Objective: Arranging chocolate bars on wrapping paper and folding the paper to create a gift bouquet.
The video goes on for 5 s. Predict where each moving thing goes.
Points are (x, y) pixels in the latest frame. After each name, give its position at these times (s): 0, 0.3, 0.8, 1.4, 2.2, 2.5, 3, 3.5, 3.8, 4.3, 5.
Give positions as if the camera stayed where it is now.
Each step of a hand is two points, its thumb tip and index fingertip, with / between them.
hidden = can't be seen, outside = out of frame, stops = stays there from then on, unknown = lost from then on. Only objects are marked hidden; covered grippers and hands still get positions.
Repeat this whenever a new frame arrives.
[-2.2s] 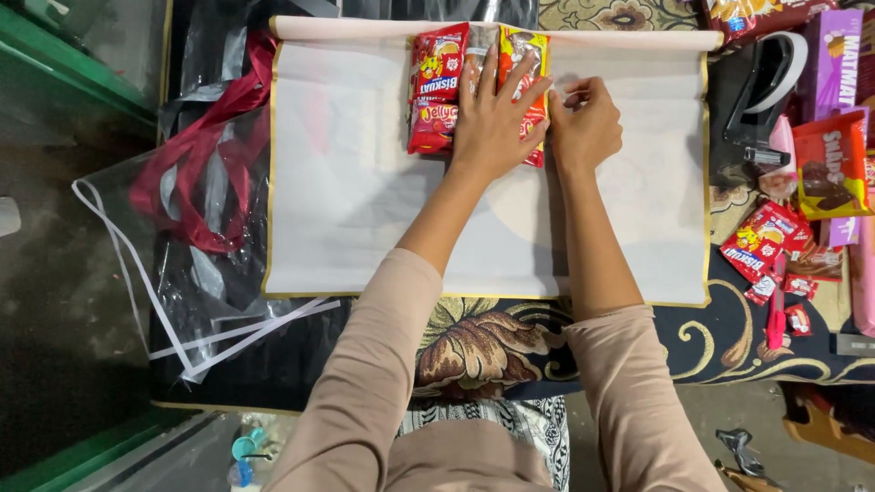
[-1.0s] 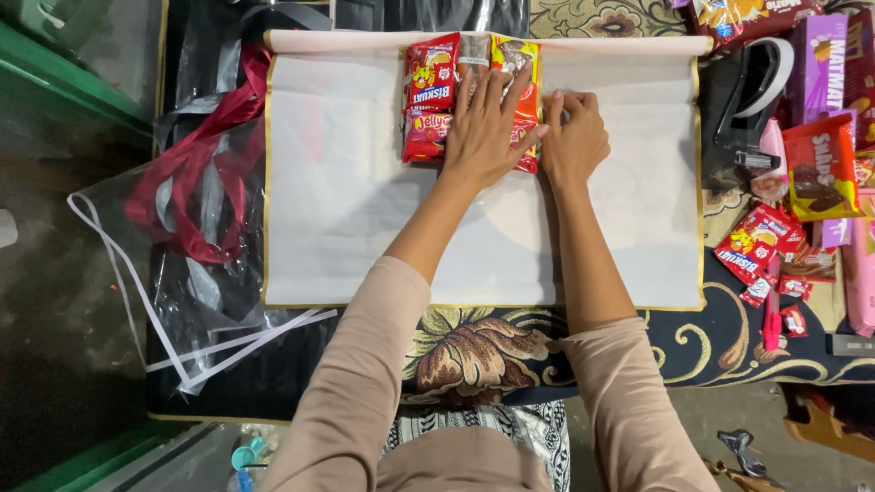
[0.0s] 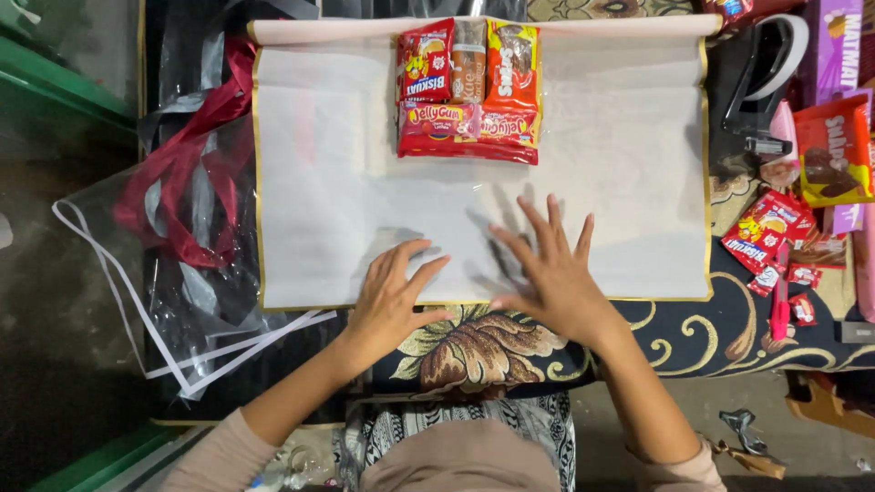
pale pink wrapping paper with gold trim: (483, 167) (480, 172) (484, 165) (480, 165) (480, 164) (481, 157) (484, 148) stops
left hand: (449, 309)/(447, 260) (385, 305)/(395, 294) (348, 275)/(335, 274) (333, 266)/(325, 244) (363, 274)/(359, 264) (359, 266)/(351, 265) (363, 239)/(339, 240) (368, 240)/(365, 240) (372, 256)/(368, 249) (370, 246)/(358, 242) (375, 237)/(365, 231)
right hand: (486, 304)/(493, 228) (519, 314)/(514, 290) (572, 273)/(574, 275) (611, 264)/(613, 256) (593, 282)/(596, 264) (607, 257)/(607, 260) (609, 234)/(609, 234) (602, 245)/(598, 250) (595, 259)/(599, 252) (611, 242)/(616, 246) (602, 238)/(605, 239)

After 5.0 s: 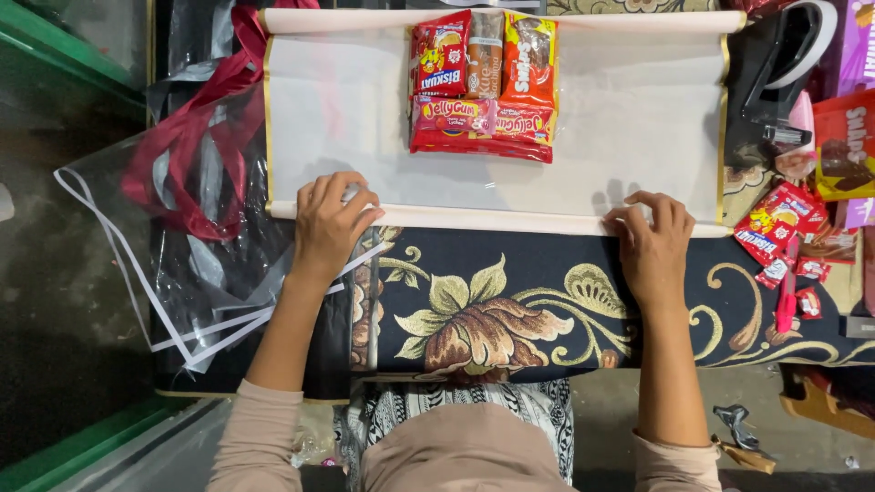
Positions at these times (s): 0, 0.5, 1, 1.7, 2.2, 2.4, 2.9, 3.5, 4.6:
pale pink wrapping paper with gold trim: (494, 122) (494, 115) (494, 109) (496, 101) (496, 98) (495, 95) stops
left hand: (383, 211)/(373, 204) (375, 217)/(372, 208) (380, 186)/(374, 180) (386, 172)/(381, 172) (398, 179)/(386, 169) (396, 172)/(384, 164) (399, 162)/(395, 157) (415, 165)/(412, 156) (488, 172)/(491, 136)
right hand: (612, 220)/(615, 222) (610, 220)/(608, 219) (607, 198)/(614, 199) (605, 182)/(608, 180) (593, 189)/(600, 177) (605, 174)/(604, 172) (568, 180)/(570, 169) (548, 176)/(559, 159) (502, 159)/(517, 153)

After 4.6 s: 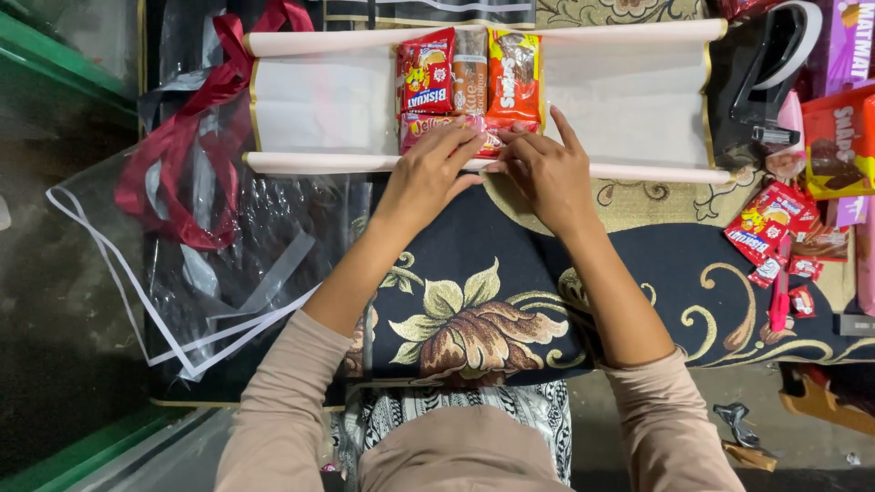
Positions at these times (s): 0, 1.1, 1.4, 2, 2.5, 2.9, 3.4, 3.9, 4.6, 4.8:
left hand: (480, 178)/(481, 142) (488, 170)/(489, 164) (495, 176)/(494, 159) (490, 159)/(491, 160) stops
right hand: (494, 164)/(509, 159) (493, 177)/(511, 162) (499, 172)/(512, 160) (733, 94)/(725, 101) (783, 109)/(764, 125) (796, 110)/(789, 125) (776, 149)/(762, 160) (775, 164)/(769, 166) (519, 170)/(519, 148) (508, 164)/(526, 122)

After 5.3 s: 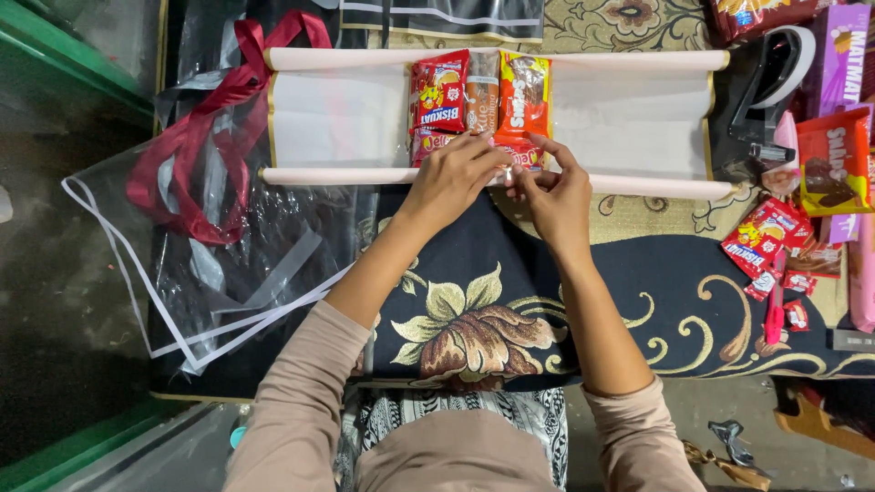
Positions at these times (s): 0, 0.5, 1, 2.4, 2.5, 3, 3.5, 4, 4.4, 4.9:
left hand: (500, 170)/(506, 161) (501, 169)/(502, 168) (502, 169)/(506, 169) (455, 183)/(451, 149) (454, 181)/(451, 147) (456, 176)/(447, 153) (456, 175)/(449, 165) (456, 172)/(453, 160) (455, 173)/(453, 160) (449, 175)/(444, 145)
right hand: (515, 169)/(530, 134) (512, 182)/(531, 142) (509, 178)/(530, 144) (510, 182)/(514, 167) (510, 182)/(514, 167) (511, 183)/(513, 166) (562, 170)/(561, 151) (802, 132)/(790, 148) (785, 133)/(780, 144) (775, 172)/(760, 176)

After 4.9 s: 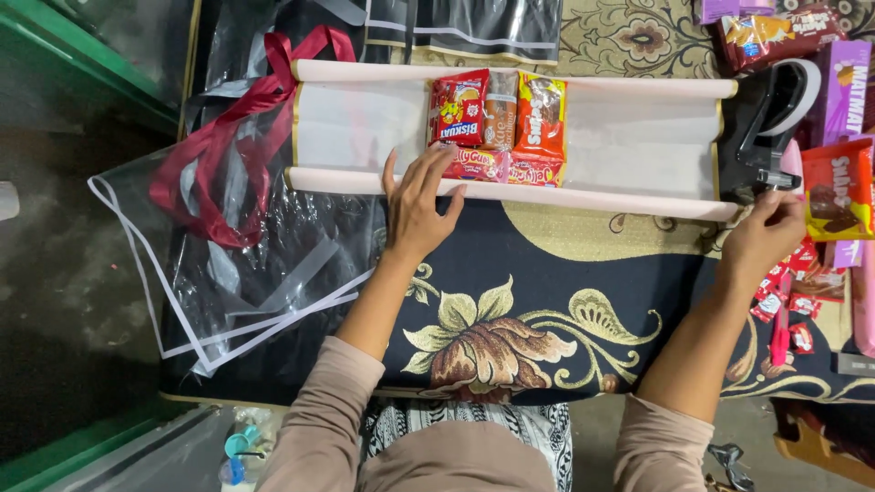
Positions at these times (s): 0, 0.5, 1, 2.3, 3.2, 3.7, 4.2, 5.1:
pale pink wrapping paper with gold trim: (506, 135) (504, 131) (506, 133) (504, 134) (506, 133) (505, 132) (496, 148) (500, 166)
bundle of red and orange snack packets: (498, 127) (498, 127) (498, 127) (498, 127) (498, 125) (497, 124) (492, 137) (499, 155)
left hand: (463, 184)/(459, 154) (464, 181)/(459, 159) (455, 182)/(456, 167) (459, 187)/(448, 185) (462, 184)/(448, 175) (467, 184)/(451, 197) (460, 187)/(436, 186) (464, 205)/(430, 182)
right hand: (778, 194)/(763, 197) (788, 206)/(779, 204) (501, 186)/(502, 184) (470, 170)/(476, 174) (472, 169)/(476, 164) (546, 162)/(560, 166) (506, 215)/(529, 195) (560, 210)/(566, 212)

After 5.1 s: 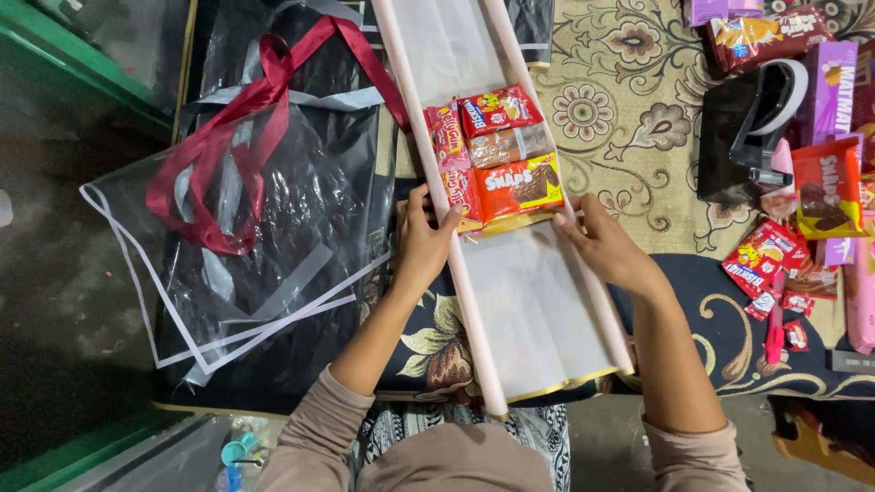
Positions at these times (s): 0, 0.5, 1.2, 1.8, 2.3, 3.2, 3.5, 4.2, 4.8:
pale pink wrapping paper with gold trim: (495, 171) (497, 191) (512, 145) (525, 139) (522, 137) (511, 144) (511, 143) (509, 145) (520, 138)
bundle of red and orange snack packets: (494, 160) (501, 173) (519, 113) (533, 103) (529, 101) (515, 111) (516, 114) (514, 117) (527, 105)
left hand: (460, 210)/(426, 187) (453, 195)/(437, 162) (445, 155)/(438, 128) (462, 169)/(438, 132) (459, 165)/(477, 182) (453, 184)/(455, 176) (453, 187)/(446, 185) (454, 192)/(443, 186) (454, 170)/(459, 171)
right hand: (555, 214)/(562, 216) (567, 212)/(544, 207) (573, 198)/(568, 167) (586, 168)/(544, 165) (571, 176)/(531, 180) (541, 194)/(523, 188) (536, 203)/(537, 208) (526, 203)/(533, 210) (567, 177)/(535, 175)

